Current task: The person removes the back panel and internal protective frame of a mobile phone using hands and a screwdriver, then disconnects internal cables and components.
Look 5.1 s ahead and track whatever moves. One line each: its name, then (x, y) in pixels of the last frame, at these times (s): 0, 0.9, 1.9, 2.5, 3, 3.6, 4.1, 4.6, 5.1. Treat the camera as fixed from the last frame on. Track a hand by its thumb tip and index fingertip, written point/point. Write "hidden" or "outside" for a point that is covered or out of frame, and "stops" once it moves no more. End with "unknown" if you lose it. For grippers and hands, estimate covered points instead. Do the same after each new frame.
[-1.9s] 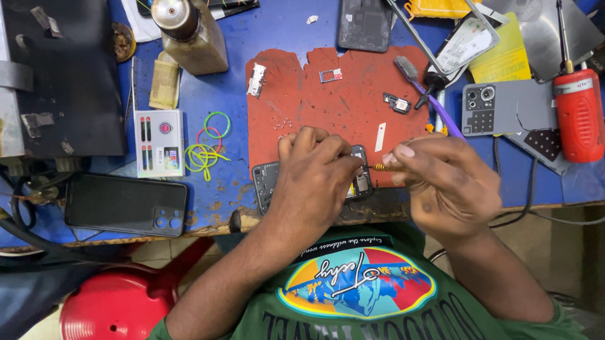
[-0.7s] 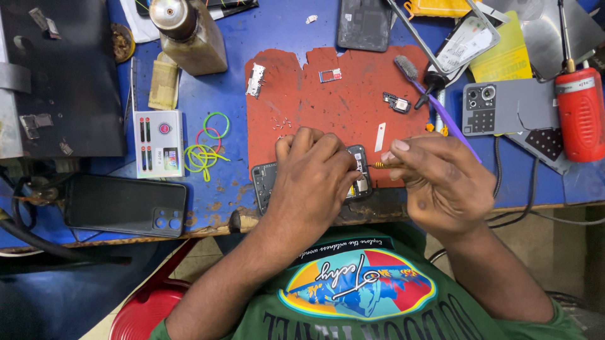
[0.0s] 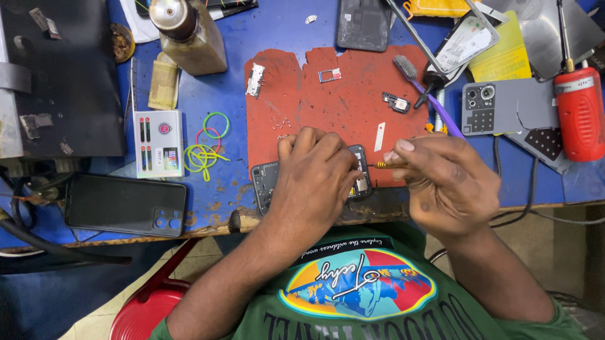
gold precision screwdriver: (388, 165) (435, 163) (437, 164) (408, 171) (374, 191) (372, 175) (374, 170) (393, 175) (378, 168)
left hand: (358, 176)/(353, 166) (343, 99)/(347, 92) (369, 169)/(367, 161) (345, 100)/(350, 87) (351, 121)/(351, 108) (356, 180)/(360, 169) (355, 177)/(358, 167) (369, 180)/(368, 171) (344, 104)/(352, 91)
right hand: (404, 158)/(405, 144) (437, 155)/(461, 142) (441, 160)/(466, 144) (412, 162)/(429, 149) (386, 194)/(373, 193) (400, 176)/(383, 170) (409, 172)/(385, 162) (421, 171)/(418, 158) (399, 162)/(396, 144)

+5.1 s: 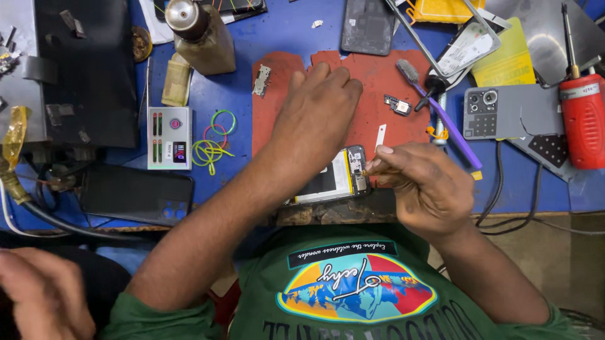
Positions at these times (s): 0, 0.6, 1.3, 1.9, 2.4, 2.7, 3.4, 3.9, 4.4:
gold precision screwdriver: (371, 171) hidden hidden hidden (364, 169) (408, 153) (391, 149) (383, 149) (374, 149)
left hand: (341, 111)/(350, 99) (337, 166)/(337, 157) (338, 187)/(338, 179) (352, 189)/(352, 174) (353, 184)/(351, 171) (349, 180)/(349, 170) (345, 124)/(343, 110) (347, 129)/(349, 118) (356, 154)/(355, 141)
right hand: (393, 167)/(385, 148) (375, 190)/(350, 187) (385, 182)/(355, 171) (391, 184)/(357, 174) (395, 173)/(373, 167) (423, 145)/(427, 133) (401, 142)/(398, 126) (393, 152)/(370, 137) (403, 152)/(378, 132)

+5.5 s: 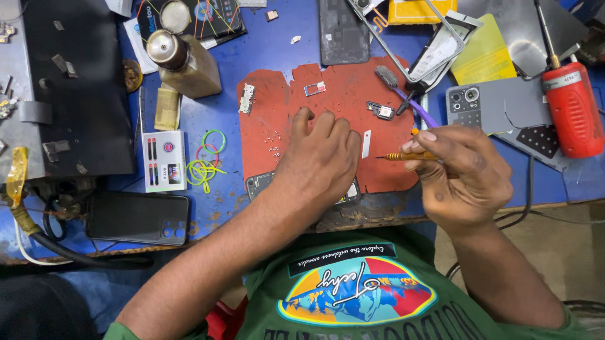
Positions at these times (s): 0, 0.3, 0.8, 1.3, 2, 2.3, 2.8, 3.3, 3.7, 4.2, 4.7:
gold precision screwdriver: (412, 156) (414, 155) (414, 155) (417, 156) (417, 157) (410, 176) (370, 185) (347, 183) (349, 187) (345, 185) (351, 188)
left hand: (347, 153)/(343, 148) (340, 155)/(340, 146) (347, 153)/(343, 146) (335, 131)/(332, 118) (326, 138)/(326, 116) (328, 215)/(324, 153) (329, 206)/(318, 150) (329, 204)/(319, 151) (325, 210)/(317, 156) (326, 208)/(322, 158) (341, 190)/(344, 181)
right hand: (412, 149)/(424, 135) (413, 149)/(424, 134) (414, 147)/(424, 133) (414, 149)/(426, 135) (413, 155)/(437, 132) (410, 173)/(429, 149) (386, 175)/(384, 165) (381, 192)/(357, 188) (374, 189)/(351, 186) stops

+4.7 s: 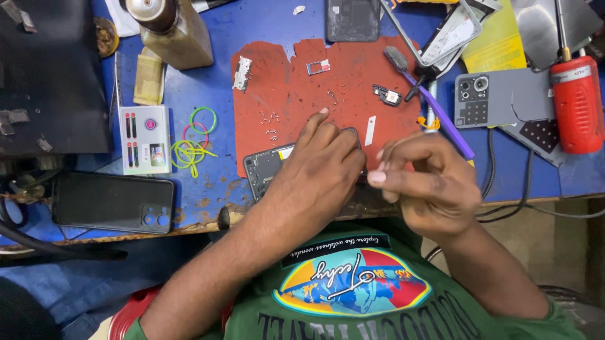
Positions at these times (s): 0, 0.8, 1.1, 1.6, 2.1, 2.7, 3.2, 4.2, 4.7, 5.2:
gold precision screwdriver: (369, 174) (414, 167) (448, 160) (449, 156) (447, 153) (445, 152) (439, 153) (368, 184) (363, 179) (358, 175)
left hand: (352, 175)/(357, 166) (367, 178)/(364, 170) (373, 177)/(366, 166) (373, 185)/(367, 174) (377, 178)/(368, 168) (376, 179)/(366, 172) (340, 105)/(351, 83) (332, 176)/(344, 158) (339, 179)/(342, 167) (338, 180)/(344, 167)
right hand: (393, 173)/(376, 173) (427, 160)/(445, 152) (453, 155)/(479, 141) (448, 155)/(479, 134) (444, 153)/(475, 132) (440, 155)/(466, 135) (434, 152)/(462, 135) (365, 198)/(368, 189) (363, 188)/(356, 177) (379, 186)/(363, 172)

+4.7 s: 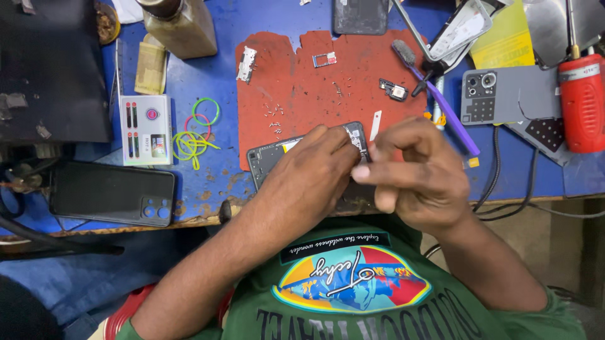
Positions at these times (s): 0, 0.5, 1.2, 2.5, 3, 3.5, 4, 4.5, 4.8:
gold precision screwdriver: (374, 176) (369, 171) (378, 173) (456, 148) (450, 147) (453, 152) (444, 133) (436, 115) (522, 119)
opened phone with exposed battery: (308, 161) (309, 161) (311, 160) (317, 158) (322, 157) (322, 157) (315, 158) (335, 163) (370, 149)
left hand: (347, 175)/(351, 163) (346, 176)/(353, 163) (348, 176)/(353, 164) (375, 181)/(363, 174) (357, 135)/(359, 117) (349, 86)/(352, 75) (339, 172)/(333, 115) (346, 197)/(360, 136) (380, 182)/(407, 111)
right hand: (373, 185)/(367, 173) (388, 184)/(376, 169) (404, 171)/(388, 166) (455, 146)/(487, 124) (447, 145)/(477, 126) (449, 146)/(473, 133) (412, 135)/(399, 122) (434, 152)/(449, 137) (512, 135)/(517, 105)

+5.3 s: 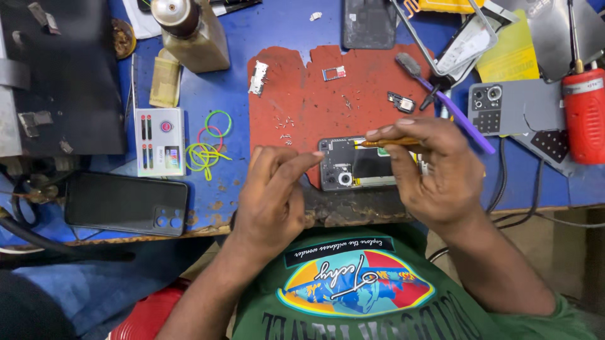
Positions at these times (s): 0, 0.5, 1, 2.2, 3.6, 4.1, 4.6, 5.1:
gold precision screwdriver: (395, 143) (350, 148) (350, 143) (357, 139) (359, 165) (364, 163) (355, 168) (349, 162)
left hand: (298, 180)/(316, 150) (282, 165)/(289, 153) (326, 150)/(331, 136) (337, 146)/(337, 132) (345, 141)/(338, 133) (337, 138)/(337, 122) (343, 108)/(339, 98) (328, 130)/(330, 111)
right hand: (394, 145)/(411, 124) (354, 159)/(355, 142) (370, 140)/(346, 127) (387, 129)/(368, 116) (362, 165)/(361, 157) (363, 161)/(373, 146) (370, 169)/(358, 162) (376, 167)/(350, 162)

